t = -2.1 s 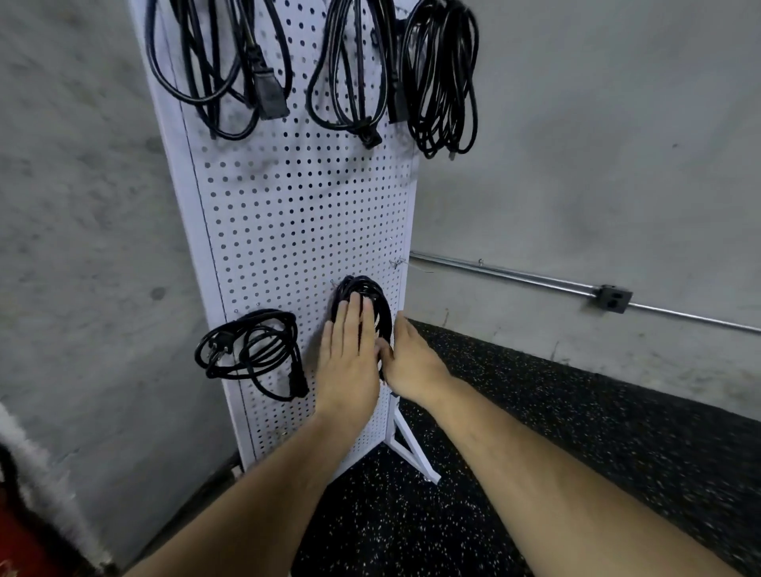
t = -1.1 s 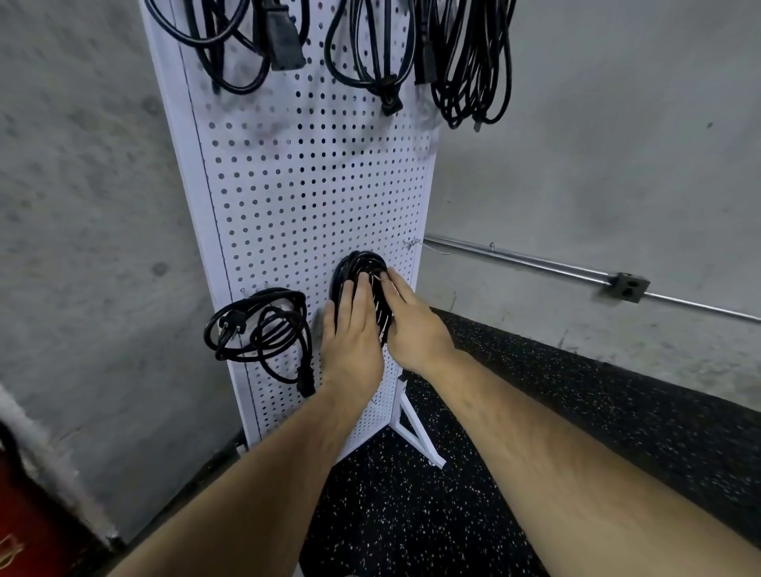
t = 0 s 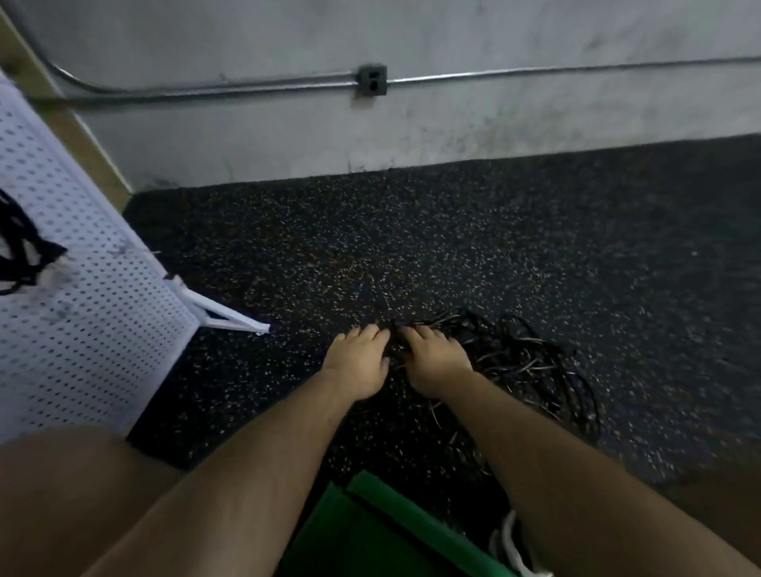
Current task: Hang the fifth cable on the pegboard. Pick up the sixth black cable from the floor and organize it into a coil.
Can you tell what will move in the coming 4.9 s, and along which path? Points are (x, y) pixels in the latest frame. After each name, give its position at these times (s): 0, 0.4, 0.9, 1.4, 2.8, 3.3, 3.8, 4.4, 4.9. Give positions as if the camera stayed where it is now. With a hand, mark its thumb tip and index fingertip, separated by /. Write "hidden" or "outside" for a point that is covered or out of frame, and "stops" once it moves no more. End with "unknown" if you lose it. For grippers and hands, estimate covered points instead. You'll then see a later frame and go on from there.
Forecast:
black power cable: (458, 351) (458, 351) (433, 342) (471, 235) (339, 102) (379, 105) (352, 71) (348, 86) (369, 128)
left hand: (388, 354)/(386, 324) (418, 411)/(418, 388) (432, 404)/(423, 383) (446, 266)/(449, 259) (319, 78)/(329, 72) (331, 32)/(346, 74) (341, 50)/(351, 55) (316, 102)/(331, 117) (346, 98)/(369, 113)
right hand: (404, 353)/(404, 324) (438, 402)/(435, 381) (428, 379)/(420, 375) (438, 207)/(450, 189) (382, 192)/(408, 237) (395, 125)/(396, 145) (380, 113)/(374, 108) (421, 80)/(406, 68) (376, 136)/(375, 130)

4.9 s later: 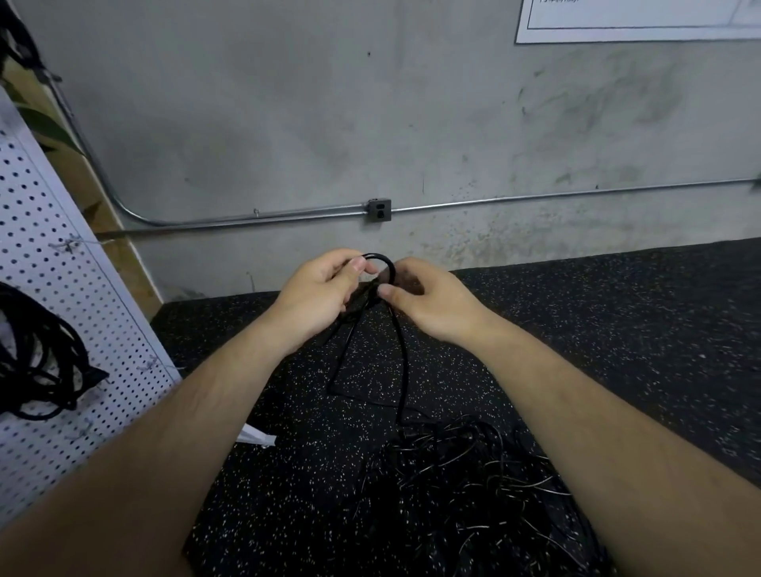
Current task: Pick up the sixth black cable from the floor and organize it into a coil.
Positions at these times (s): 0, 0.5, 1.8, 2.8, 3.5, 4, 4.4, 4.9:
black power cable: (375, 297) (378, 282) (370, 265) (374, 296) (400, 269) (404, 274) (399, 280) (417, 286)
left hand: (358, 259)/(376, 269) (348, 259)/(364, 289) (312, 217)/(349, 238) (353, 246)/(382, 248) (409, 327)/(415, 326) (417, 274)/(422, 278) (395, 272)/(408, 284) (434, 319)/(432, 304)
right hand: (381, 286)/(380, 280) (419, 243)/(407, 252) (418, 242)/(413, 241) (387, 371)/(362, 364) (406, 256)/(402, 250) (407, 281)/(404, 292) (419, 317)/(402, 296) (409, 267)/(409, 278)

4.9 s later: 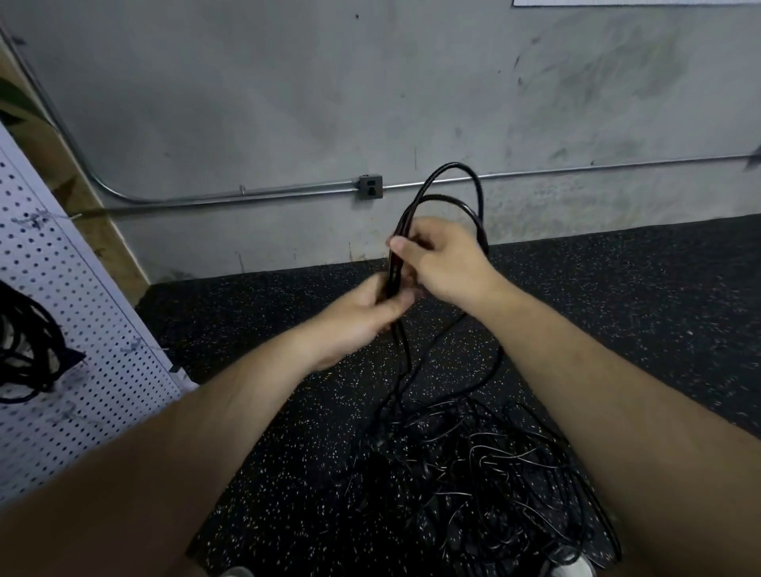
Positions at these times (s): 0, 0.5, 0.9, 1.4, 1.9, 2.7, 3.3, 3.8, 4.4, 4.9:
black power cable: (404, 262) (393, 261) (375, 263) (405, 271) (393, 287) (404, 302) (435, 296) (419, 301) (421, 291) (412, 294)
left hand: (421, 296)/(420, 280) (379, 260)/(393, 261) (342, 218)/(356, 220) (386, 272)/(399, 276) (372, 254)/(389, 256) (390, 261)/(405, 263) (426, 307)/(434, 304) (412, 273)/(421, 277) (405, 272)/(414, 268) (389, 252)/(403, 250)
right hand: (396, 241)/(396, 253) (395, 277)/(386, 256) (402, 283)/(396, 287) (435, 193)/(421, 199) (387, 324)/(390, 332) (392, 327)/(389, 316) (435, 217)/(418, 217) (413, 351)/(412, 343) (439, 257)/(430, 255) (417, 323)/(420, 332)

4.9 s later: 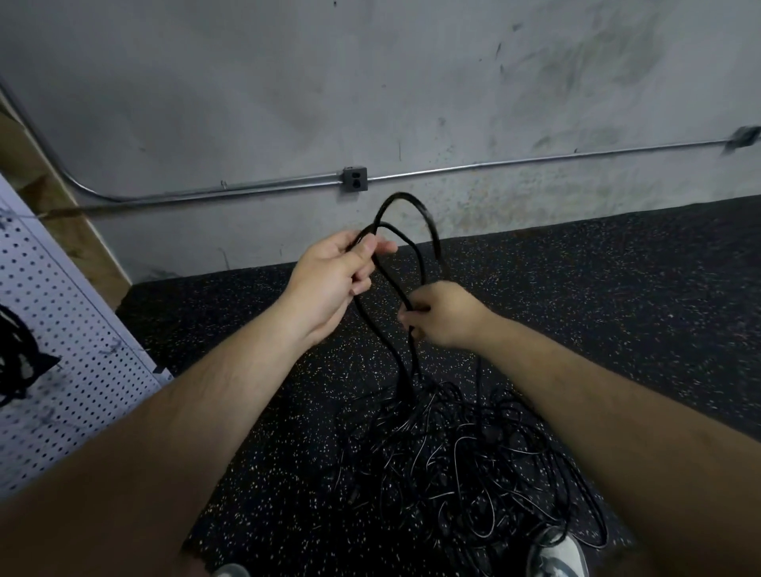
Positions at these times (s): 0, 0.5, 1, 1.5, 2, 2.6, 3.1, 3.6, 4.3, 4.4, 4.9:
black power cable: (395, 285) (409, 272) (394, 290) (426, 277) (402, 290) (387, 287) (411, 286) (363, 283) (373, 273) (376, 275) (367, 294)
left hand: (370, 244)/(384, 242) (389, 292)/(401, 292) (363, 245)/(381, 245) (415, 297)/(421, 301) (369, 249)/(379, 248) (376, 248)/(378, 243) (406, 297)/(410, 290) (351, 234)/(356, 232) (378, 302)/(388, 291) (379, 293)/(386, 285) (331, 235)/(345, 239)
right hand: (401, 314)/(404, 324) (423, 197)/(417, 202) (400, 311)/(401, 323) (407, 173)/(397, 176) (394, 294)/(398, 309) (376, 329)/(381, 329) (389, 205)/(383, 226) (378, 306)/(373, 314) (367, 168)/(358, 177) (376, 182)/(370, 187) (374, 262)/(367, 270)

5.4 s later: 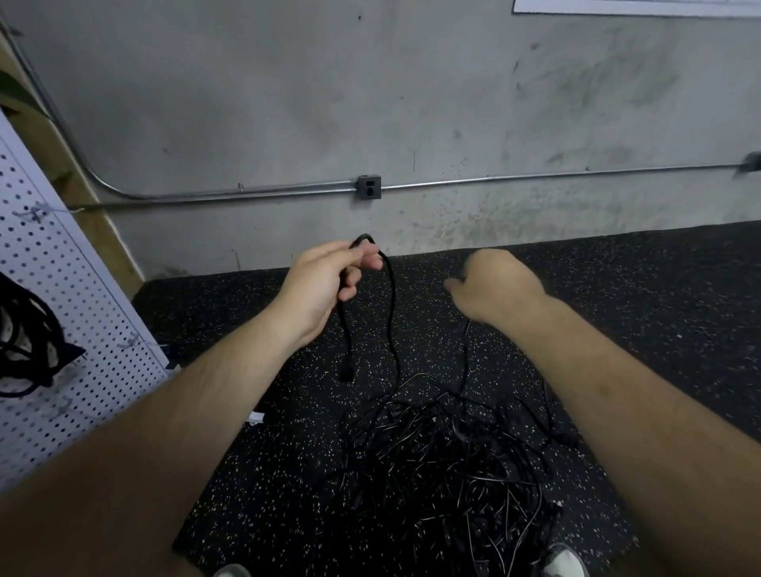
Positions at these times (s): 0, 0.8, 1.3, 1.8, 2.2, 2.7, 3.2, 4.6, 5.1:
black power cable: (386, 297) (379, 238) (316, 270) (360, 278) (348, 233) (350, 238) (363, 264) (415, 290) (409, 289)
left hand: (358, 255)/(374, 253) (324, 205)/(348, 215) (298, 191)/(309, 159) (365, 250)/(384, 256) (308, 195)/(338, 199) (312, 187)/(356, 228) (342, 247)/(367, 257) (399, 256)/(422, 257) (410, 251)/(417, 239)
right hand: (450, 285)/(471, 292) (399, 299)/(403, 310) (379, 311)/(380, 316) (375, 287)/(375, 289) (427, 289)/(437, 314) (450, 247)/(434, 259) (454, 252)/(438, 266) (446, 216)/(433, 238) (423, 212)/(392, 239)

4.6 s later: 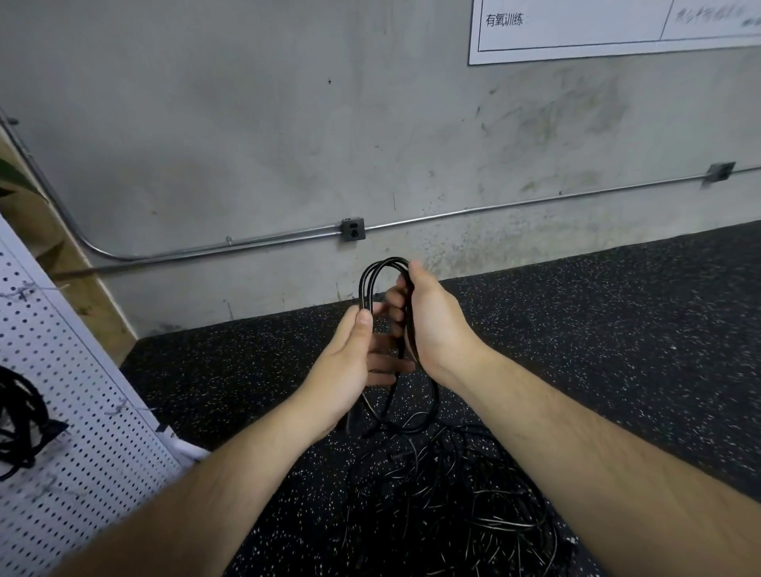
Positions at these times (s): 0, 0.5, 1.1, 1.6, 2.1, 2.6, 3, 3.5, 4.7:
black power cable: (386, 339) (381, 338) (364, 325) (384, 327) (379, 323) (382, 335) (381, 338) (392, 335) (399, 332)
left hand: (367, 308)/(391, 305) (375, 304)/(384, 289) (340, 284)/(365, 302) (379, 312)/(388, 311) (373, 303)/(386, 315) (373, 318)/(367, 353) (358, 306)/(369, 335) (378, 313)/(387, 347) (422, 333)/(422, 351)
right hand: (409, 265)/(398, 288) (385, 265)/(362, 290) (383, 291)/(373, 310) (361, 282)/(386, 287) (367, 269)/(377, 269) (405, 278)/(399, 271) (406, 260)/(401, 284) (413, 242)/(427, 255) (383, 244)/(386, 267)

